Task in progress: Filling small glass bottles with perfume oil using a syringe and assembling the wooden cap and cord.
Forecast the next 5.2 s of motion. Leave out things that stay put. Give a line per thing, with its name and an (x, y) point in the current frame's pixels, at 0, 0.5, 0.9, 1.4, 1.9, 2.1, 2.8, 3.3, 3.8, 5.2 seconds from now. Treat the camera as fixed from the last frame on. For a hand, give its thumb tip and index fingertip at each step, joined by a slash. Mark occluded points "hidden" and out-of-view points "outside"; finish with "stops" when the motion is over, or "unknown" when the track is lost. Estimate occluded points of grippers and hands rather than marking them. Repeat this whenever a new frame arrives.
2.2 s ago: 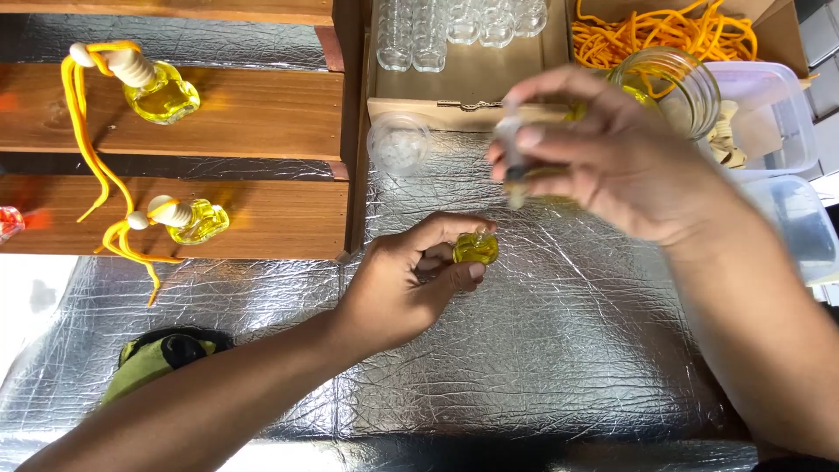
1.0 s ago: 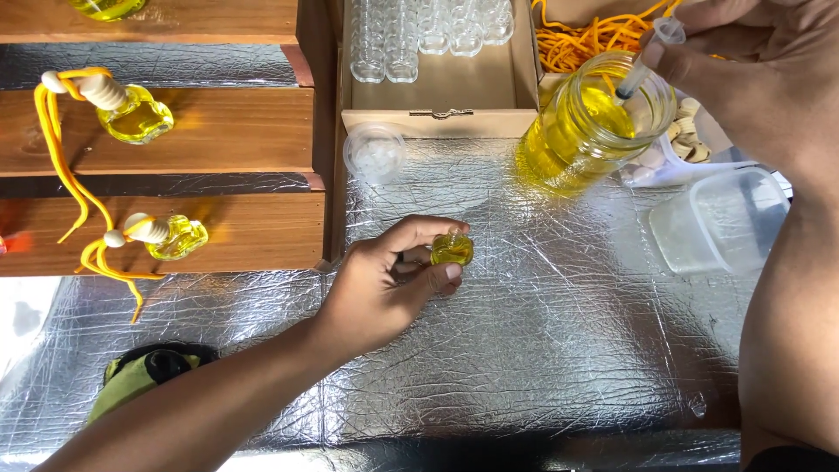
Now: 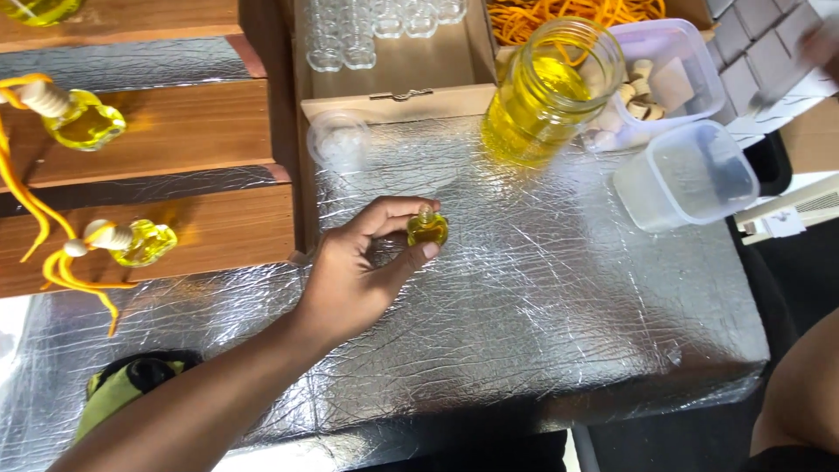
small translucent plastic stopper: hidden hidden hidden hidden hidden hidden hidden hidden (462, 188) (446, 210)

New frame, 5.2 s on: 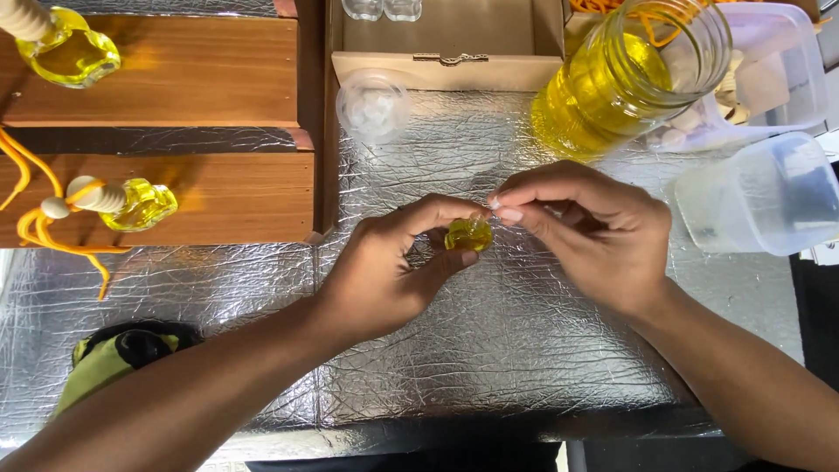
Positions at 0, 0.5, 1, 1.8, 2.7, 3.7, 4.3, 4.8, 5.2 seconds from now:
small glass bottle of yellow oil: (468, 235) (468, 237) (466, 242) (462, 230) (477, 247) (481, 251) (481, 227) (474, 219) (475, 219)
small translucent plastic stopper: (493, 205) (478, 217) (475, 221) hidden (478, 226) (485, 215) (486, 196) (468, 196) (471, 197)
left hand: (473, 260)/(481, 217) (472, 260)/(483, 218) (471, 266)/(483, 227) (472, 253)/(469, 198) (479, 265)/(444, 208) (452, 254)/(460, 201) (467, 247)/(450, 191) (458, 218)/(461, 175) (461, 225)/(463, 170)
right hand: (502, 223)/(507, 196) (496, 233)/(486, 213) (500, 230)/(486, 216) (480, 246)/(473, 204) (472, 284)/(479, 213) (466, 284)/(481, 205) (477, 252)/(484, 180) (476, 256)/(477, 184) (478, 258)/(479, 186)

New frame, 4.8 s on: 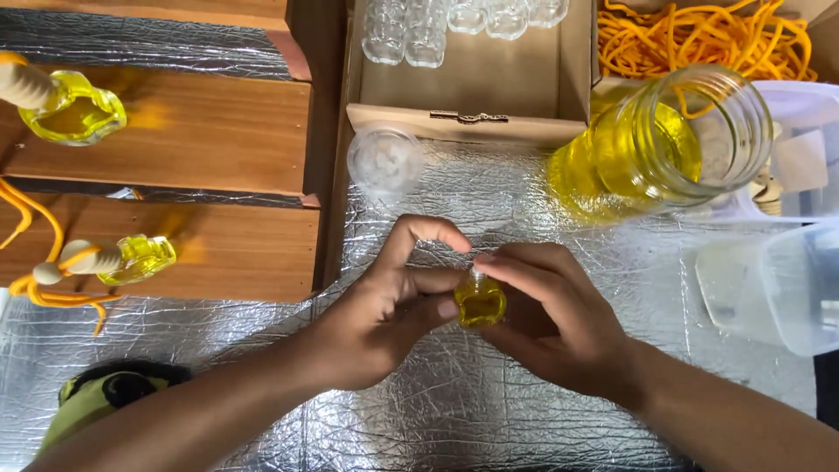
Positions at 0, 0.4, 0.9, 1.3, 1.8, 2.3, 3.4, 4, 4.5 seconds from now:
small glass bottle of yellow oil: (480, 299) (481, 299) (483, 303) (479, 300) (480, 297) (485, 316) stops
small translucent plastic stopper: (476, 267) (478, 269) (481, 273) (482, 265) (481, 262) (490, 283) (492, 284) (496, 290) (489, 290)
left hand: (462, 304)/(469, 257) (465, 312)/(472, 251) (468, 316)/(474, 256) (465, 318)/(470, 257) (463, 314)/(474, 259) (471, 329)/(488, 269) (469, 348)/(496, 274) (465, 337)/(498, 268) (467, 336)/(502, 258)
right hand: (479, 329)/(486, 259) (481, 331)/(488, 262) (479, 325)/(488, 266) (479, 324)/(488, 256) (473, 320)/(485, 258) (482, 339)/(491, 275) (476, 351)/(498, 285) (482, 358)/(499, 286) (479, 357)/(492, 286)

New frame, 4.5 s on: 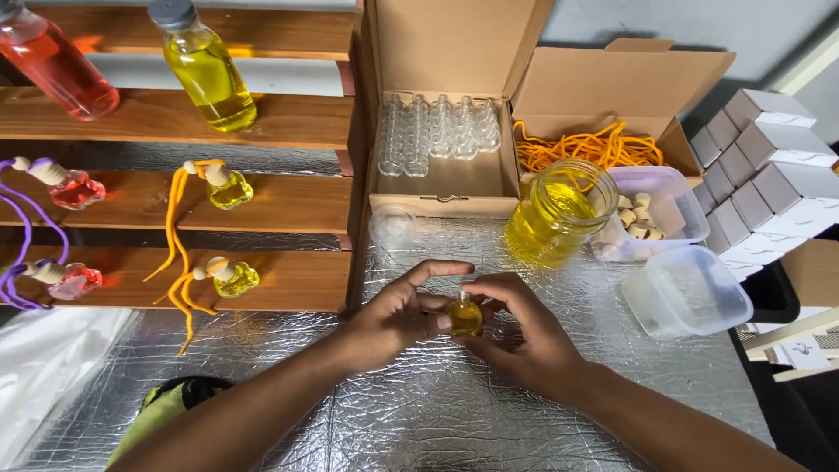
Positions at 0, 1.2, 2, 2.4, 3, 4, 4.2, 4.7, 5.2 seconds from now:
small glass bottle of yellow oil: (463, 316) (470, 319) (473, 311) (466, 318) (458, 315) (475, 290) stops
left hand: (452, 326)/(472, 274) (451, 319)/(454, 273) (439, 286)/(443, 281) (434, 276)/(430, 312) (447, 300)/(446, 277) (450, 304)/(454, 293) (450, 306)/(453, 295) (456, 314)/(456, 296) (459, 314)/(461, 307)
right hand: (463, 344)/(466, 289) (471, 340)/(473, 281) (476, 331)/(481, 277) (469, 336)/(471, 280) (468, 330)/(455, 289) (494, 294)/(491, 265) (485, 304)/(483, 267) (482, 307)/(482, 258) (485, 306)/(478, 270)

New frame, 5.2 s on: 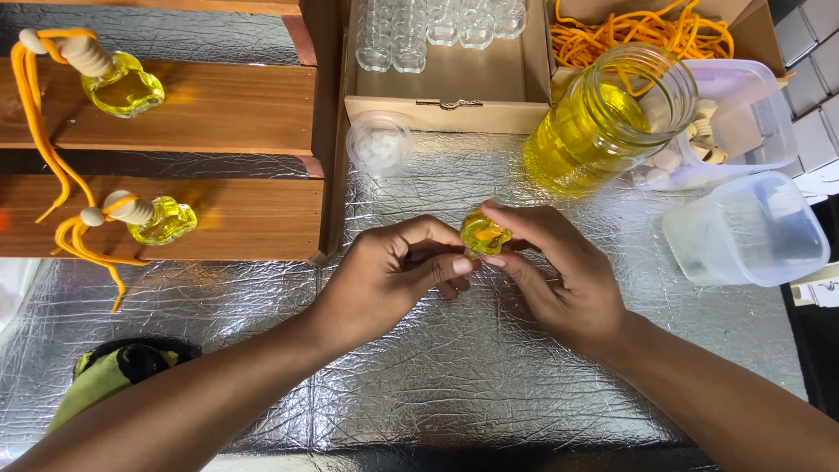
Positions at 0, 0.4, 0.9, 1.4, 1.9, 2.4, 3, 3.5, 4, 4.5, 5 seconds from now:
small glass bottle of yellow oil: (484, 233) (488, 233) (485, 234) (475, 242) (483, 244) (485, 234) (479, 240) (480, 248) (476, 239) (466, 228) (481, 280)
small translucent plastic stopper: hidden hidden hidden hidden (485, 220) (506, 212) (493, 240) (489, 267) (480, 234) (471, 200) (485, 255)
left hand: (466, 262)/(469, 252) (461, 256)/(466, 253) (449, 235)/(454, 236) (454, 240)/(452, 240) (432, 223)/(438, 257) (459, 253)/(453, 218) (457, 255)/(449, 228) (460, 262)/(449, 236) (455, 249)/(450, 222) (448, 242)/(448, 225) (462, 273)/(480, 254)
right hand: (500, 251)/(495, 205) (492, 256)/(502, 198) (490, 259)/(519, 212) (479, 268)/(496, 212) (482, 281)/(494, 223) (492, 264)/(467, 216) (496, 259)/(463, 229) (500, 255)/(467, 218) (493, 260)/(470, 227) (507, 251)/(513, 229) (472, 303)/(483, 222)

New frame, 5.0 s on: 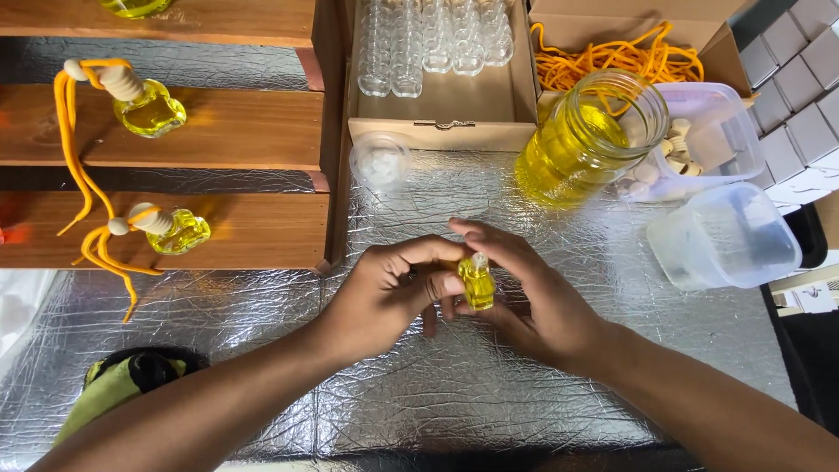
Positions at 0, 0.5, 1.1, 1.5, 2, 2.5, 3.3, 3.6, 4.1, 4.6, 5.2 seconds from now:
small glass bottle of yellow oil: (477, 285) (478, 265) (477, 266) (475, 263) (477, 269) (480, 266) (468, 254) (470, 247) (469, 239) (484, 246) (477, 251)
small translucent plastic stopper: (480, 261) (478, 253) (477, 244) (476, 237) (480, 243) (481, 245) (479, 271) (481, 232) (453, 218) (462, 260) (478, 280)
left hand: (459, 278)/(476, 261) (458, 269)/(477, 241) (458, 276)/(479, 242) (468, 282)/(479, 243) (469, 284)/(471, 248) (467, 276)/(466, 242) (451, 261)/(457, 238) (457, 267)/(454, 228) (454, 255)/(446, 231) (464, 279)/(463, 244) (464, 265)/(473, 233)
right hand: (469, 307)/(477, 230) (476, 289)/(473, 229) (472, 286)/(469, 226) (472, 281)/(485, 226) (468, 290)/(488, 239) (476, 281)/(488, 235) (484, 270)/(485, 238) (490, 266)/(491, 230) (490, 266)/(483, 220) (506, 251)/(505, 211) (487, 270)/(487, 218)

